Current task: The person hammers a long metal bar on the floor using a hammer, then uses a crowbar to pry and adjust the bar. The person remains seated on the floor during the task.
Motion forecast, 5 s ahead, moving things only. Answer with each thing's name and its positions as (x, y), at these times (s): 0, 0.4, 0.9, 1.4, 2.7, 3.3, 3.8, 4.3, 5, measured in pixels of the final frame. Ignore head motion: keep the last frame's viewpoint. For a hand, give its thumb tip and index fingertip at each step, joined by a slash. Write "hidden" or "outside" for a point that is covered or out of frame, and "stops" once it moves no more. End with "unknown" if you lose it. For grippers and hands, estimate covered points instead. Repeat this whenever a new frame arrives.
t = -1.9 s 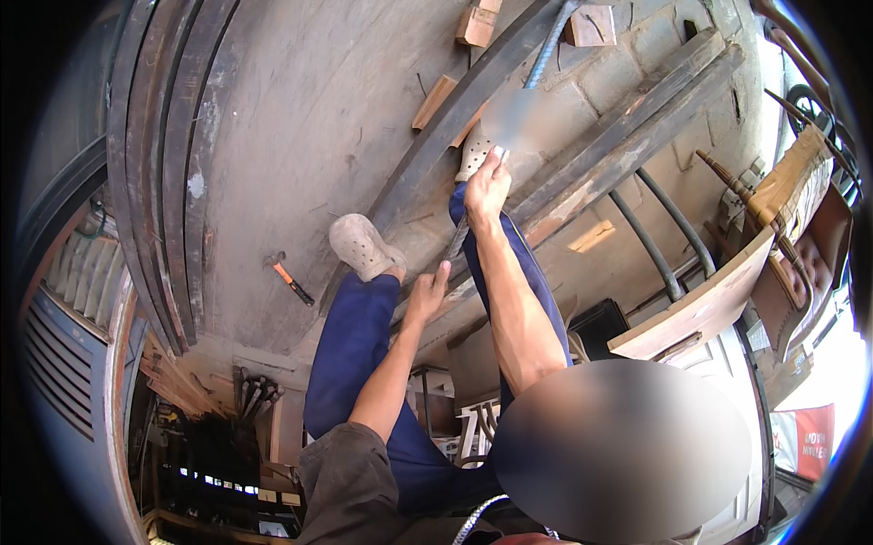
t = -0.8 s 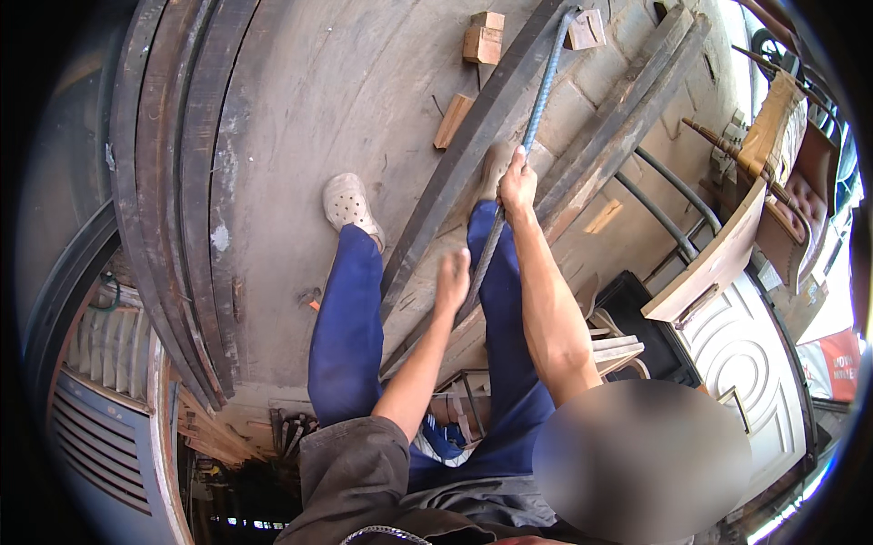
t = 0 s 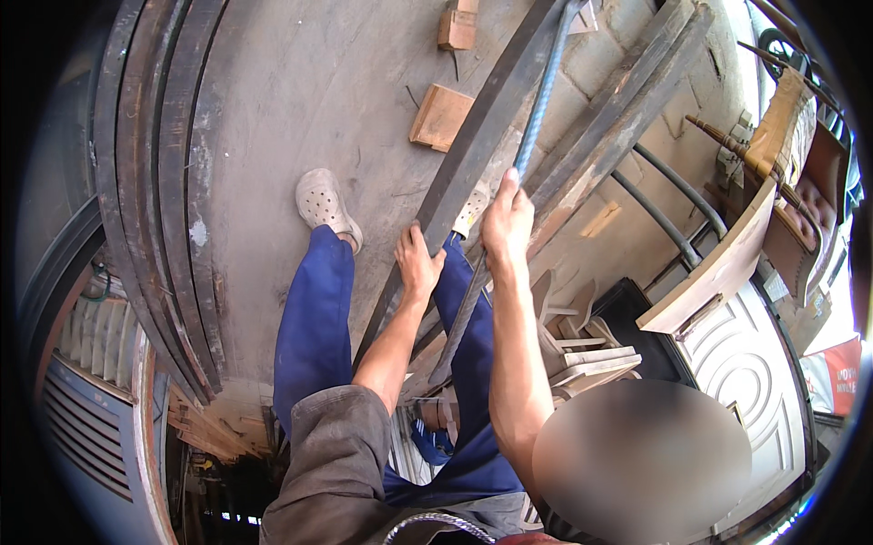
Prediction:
blue ribbed steel crowbar: (511, 188) (451, 268) (398, 301) (397, 295) (363, 373) (581, 233) (616, 197) (599, 165) (593, 94)
long dark beam: (484, 123) (485, 106) (456, 117) (478, 75) stops
left hand: (439, 253)/(415, 223) (403, 306)/(380, 282) (371, 319)/(351, 303) (389, 281)/(359, 251) (365, 285)/(339, 264) (405, 297)/(410, 289) (580, 241)/(578, 230) (548, 275)/(556, 262) (540, 284)/(545, 274)
right hand: (512, 175)/(493, 205) (446, 266)/(436, 283) (391, 306)/(385, 320) (389, 298)/(383, 309) (358, 390)/(362, 396) (568, 252)/(597, 254) (631, 214)/(638, 196) (604, 176)/(605, 156) (598, 115)/(599, 93)

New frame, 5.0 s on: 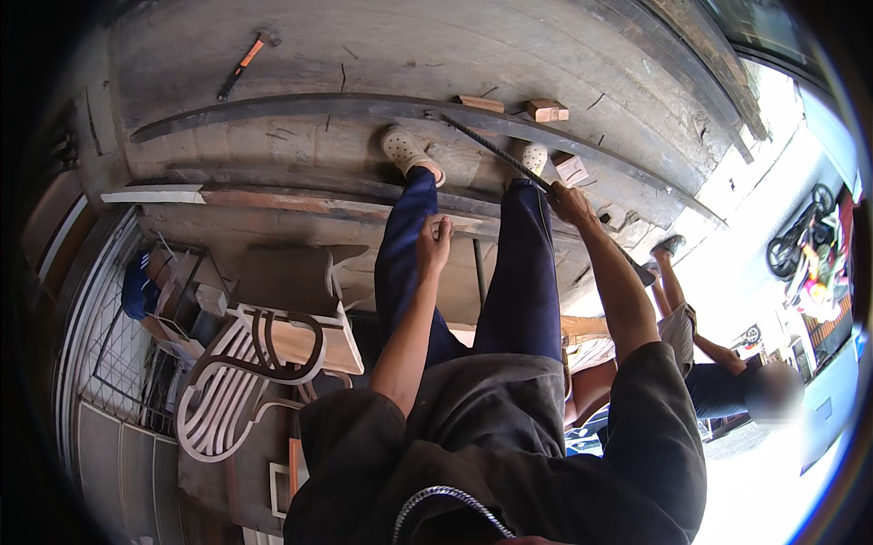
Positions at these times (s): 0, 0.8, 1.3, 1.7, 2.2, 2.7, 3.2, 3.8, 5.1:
blue ribbed steel crowbar: (554, 192) (563, 188) (559, 189) (559, 160) (568, 171) (562, 174) (560, 174) (557, 171) (553, 164)
left hand: (446, 218)/(446, 219) (524, 194)/(515, 190) (548, 202)/(541, 184) (555, 175)/(553, 151) (551, 173)/(550, 152) (547, 173)/(553, 144) (548, 177)/(557, 143) (544, 173)/(551, 141) (549, 170)/(556, 134)
right hand: (546, 198)/(554, 195) (557, 193)/(568, 191) (557, 194)/(566, 191) (566, 171)/(571, 163) (605, 191)/(612, 181) (606, 190)/(606, 186) (603, 193)/(606, 188) (602, 189)/(604, 185) (596, 189)/(602, 155)

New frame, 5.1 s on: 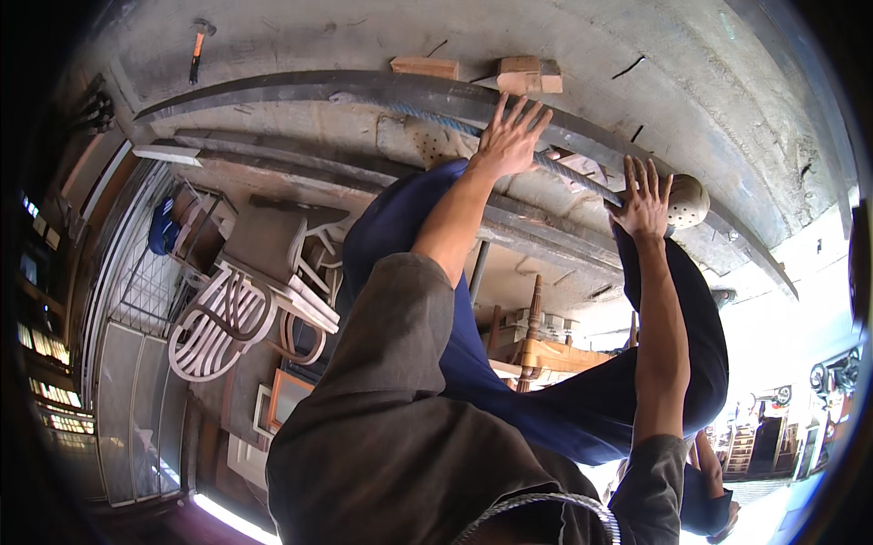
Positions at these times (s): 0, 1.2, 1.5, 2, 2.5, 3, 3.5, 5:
blue ribbed steel crowbar: (537, 158) (538, 152) (538, 148) (535, 151) (536, 143) (540, 146) (532, 148) (194, 349)
left hand: (532, 165)/(547, 111) (543, 151)/(541, 103) (534, 149)/(535, 109) (535, 158)/(537, 113) (540, 151)/(541, 108) (537, 149)/(537, 111) (535, 152)/(537, 110) (189, 386)/(212, 372)
right hand: (609, 207)/(627, 155) (603, 193)/(622, 142) (605, 190)/(622, 139) (604, 193)/(623, 146) (604, 181)/(623, 134) (602, 185)/(621, 142) (602, 182)/(622, 135) (488, 219)/(507, 204)

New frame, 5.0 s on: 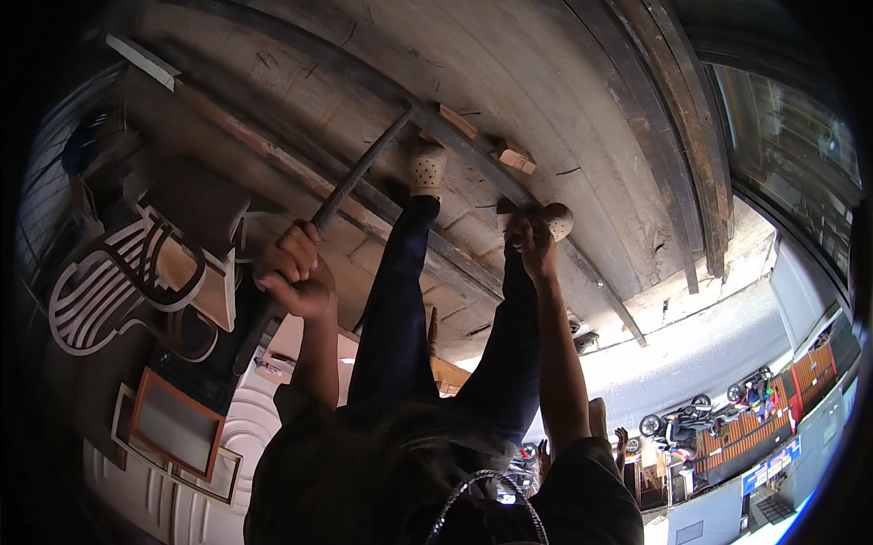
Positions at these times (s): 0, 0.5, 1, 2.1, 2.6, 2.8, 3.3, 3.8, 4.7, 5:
blue ribbed steel crowbar: (311, 229) (353, 198) (394, 195) (346, 206) (349, 197) (338, 185) (343, 178) (353, 174) (404, 474) (416, 536)
chunky rectangular wood block: (516, 158) (516, 158) (505, 139) (421, 131) (418, 123) (419, 124) (420, 124) (424, 122) (507, 121) (507, 121)
left hand: (266, 279)/(299, 272) (275, 303)/(319, 283) (392, 315)/(395, 247) (308, 332)/(319, 279) (288, 321)/(320, 260) (266, 300)/(304, 243) (278, 291)/(314, 229) (292, 304)/(318, 237) outside/(373, 490) outside/(427, 493)
right hand: (525, 222)/(522, 221) (535, 160)/(534, 175) (518, 146)/(522, 137) (428, 140)/(429, 116) (425, 138)/(424, 110) (423, 139)/(423, 111) (422, 137)/(426, 112) (423, 141)/(444, 108) (460, 313)/(481, 301) (500, 377)/(511, 372)

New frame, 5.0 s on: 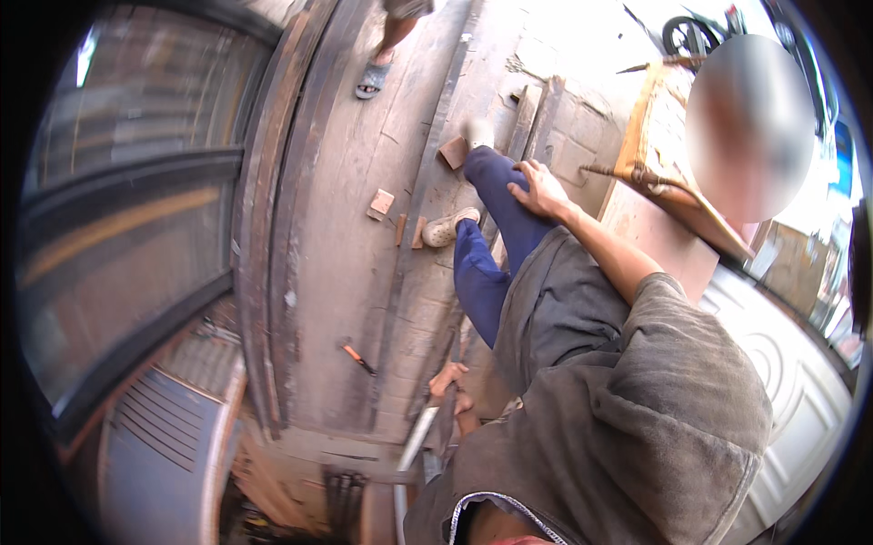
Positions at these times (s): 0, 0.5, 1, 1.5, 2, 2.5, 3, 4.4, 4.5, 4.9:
blue ribbed steel crowbar: (452, 386) (492, 303) (507, 230) (518, 170) (516, 170) (505, 285) (496, 334) (471, 261) (466, 250) (444, 243)
tapered wooden wedge: (516, 97) (516, 97) (518, 97) (521, 98) (498, 33) (413, 119) (405, 249) (393, 281) stops
left hand: (443, 388)/(440, 361) (409, 129)/(386, 135) (389, 69)/(376, 70) (396, 101)/(377, 103) (400, 143)/(375, 163) (479, 291)/(481, 306) (493, 336)/(508, 332) (486, 292)/(458, 287) (469, 310)/(450, 310) (418, 255)/(415, 274)
right hand: (512, 189)/(516, 169) (528, 132)/(537, 132) (508, 100)/(510, 101) (521, 85)/(532, 95) (520, 38)/(515, 34) (404, 87)/(398, 102) (398, 252)/(394, 239) (464, 274)/(466, 266) (463, 258)/(467, 252) (453, 247)/(450, 241)

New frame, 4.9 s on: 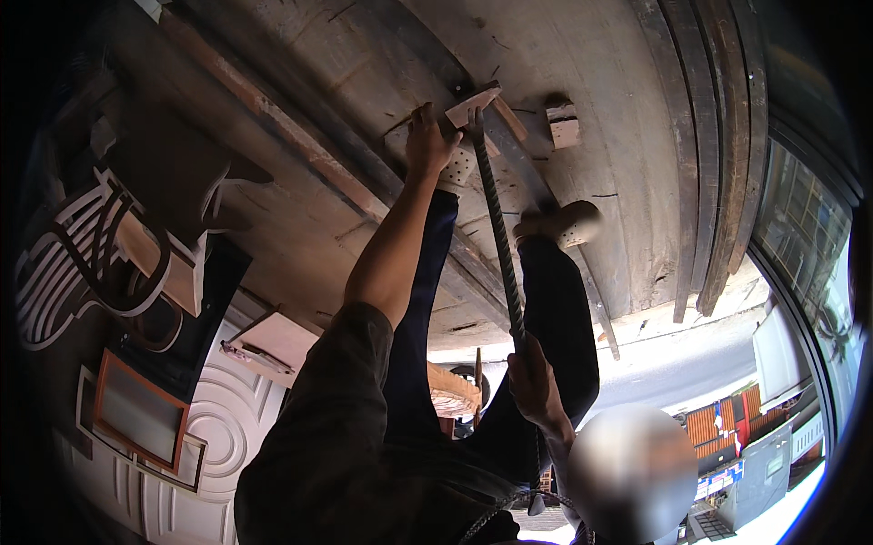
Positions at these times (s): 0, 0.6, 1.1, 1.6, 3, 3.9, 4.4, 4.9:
blue ribbed steel crowbar: (516, 320) (513, 278) (536, 261) (519, 247) (531, 240) (538, 270) (565, 260) (548, 263)
tapered wooden wedge: (471, 106) (466, 100) (456, 103) (457, 109) (446, 107) (453, 107) stops
left hand: (459, 132)/(428, 103) (464, 118)/(447, 99) (466, 116)/(444, 100) (479, 121)/(454, 108) (472, 120)/(446, 102) (471, 119)/(440, 100) (476, 120)/(454, 103) (473, 118)/(449, 103)
right hand: (514, 359)/(514, 335) (511, 309)/(517, 269) (540, 308)/(537, 250) (506, 274)/(520, 233) (520, 261)/(526, 230) (559, 372)/(570, 320) (590, 348)/(592, 305) (573, 363)/(577, 316)

